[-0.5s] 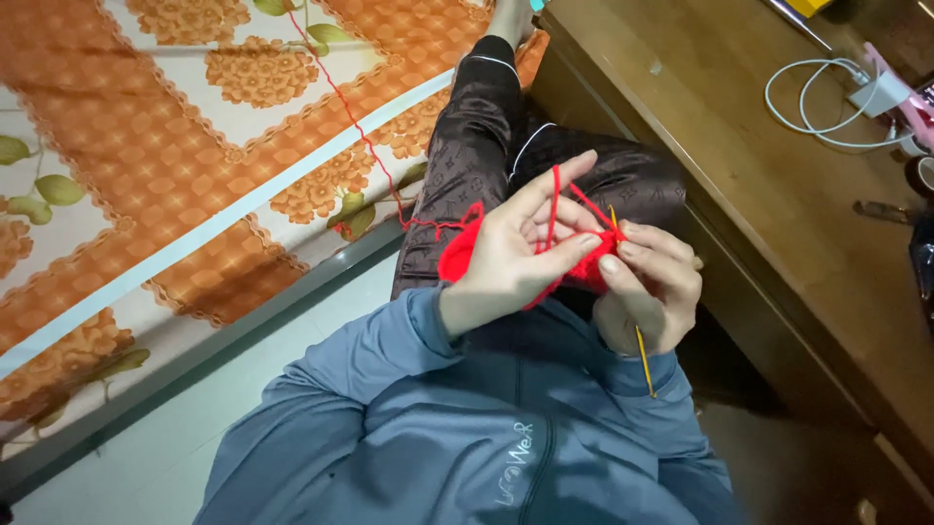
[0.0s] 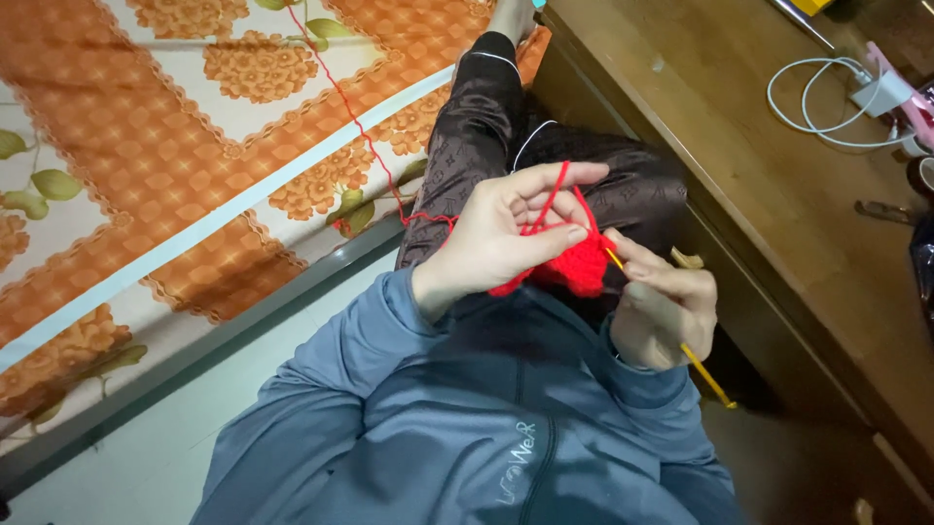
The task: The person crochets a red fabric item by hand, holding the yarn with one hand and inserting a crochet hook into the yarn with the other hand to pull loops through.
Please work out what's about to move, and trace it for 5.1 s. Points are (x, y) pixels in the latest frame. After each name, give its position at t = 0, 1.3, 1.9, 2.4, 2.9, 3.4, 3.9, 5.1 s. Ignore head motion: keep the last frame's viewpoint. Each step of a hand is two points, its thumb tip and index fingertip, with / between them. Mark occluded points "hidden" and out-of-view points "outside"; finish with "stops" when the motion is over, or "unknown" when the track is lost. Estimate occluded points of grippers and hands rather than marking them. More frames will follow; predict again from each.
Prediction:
red crochet piece with yarn: (566, 267) (566, 256) (561, 270) (561, 262) (550, 251) (489, 253) (567, 243) (603, 280)
gold crochet hook: (667, 327) (681, 257) (719, 276) (688, 235) (662, 224) (603, 217) (655, 260) (722, 314)
left hand: (584, 237)/(596, 167) (600, 245)/(603, 167) (584, 254)/(611, 191) (594, 256)/(622, 194) (584, 225)/(607, 170) (529, 204)/(552, 164) (579, 228)/(608, 193) (626, 255)/(674, 223)
right hand: (625, 290)/(630, 286) (659, 249)/(656, 237) (672, 258)/(659, 256) (690, 230)/(674, 235) (650, 218)/(636, 213) (524, 231)/(535, 193) (590, 236)/(586, 223) (615, 272)/(635, 247)

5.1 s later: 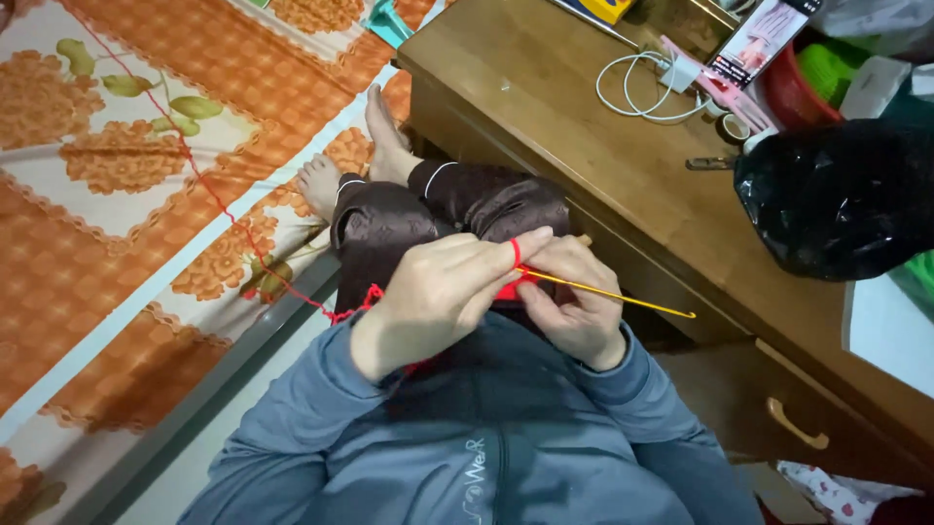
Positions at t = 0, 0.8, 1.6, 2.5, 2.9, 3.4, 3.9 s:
red crochet piece with yarn: (504, 292) (505, 269) (471, 288) (468, 289) (461, 288) (461, 285) (465, 279)
gold crochet hook: (606, 293) (616, 269) (574, 244) (564, 252) (574, 247) (588, 251) (581, 299)
left hand: (511, 268)/(539, 233) (527, 269)/(542, 239) (489, 280)/(481, 193) (479, 280)/(475, 194) (467, 277)/(467, 192) (464, 275)/(469, 195) (470, 269)/(461, 191)
right hand: (515, 280)/(525, 255) (540, 263)/(547, 257) (533, 256)/(537, 248) (519, 264)/(525, 254) (526, 261)/(525, 253) (527, 260)/(531, 253) (507, 271)/(515, 265)

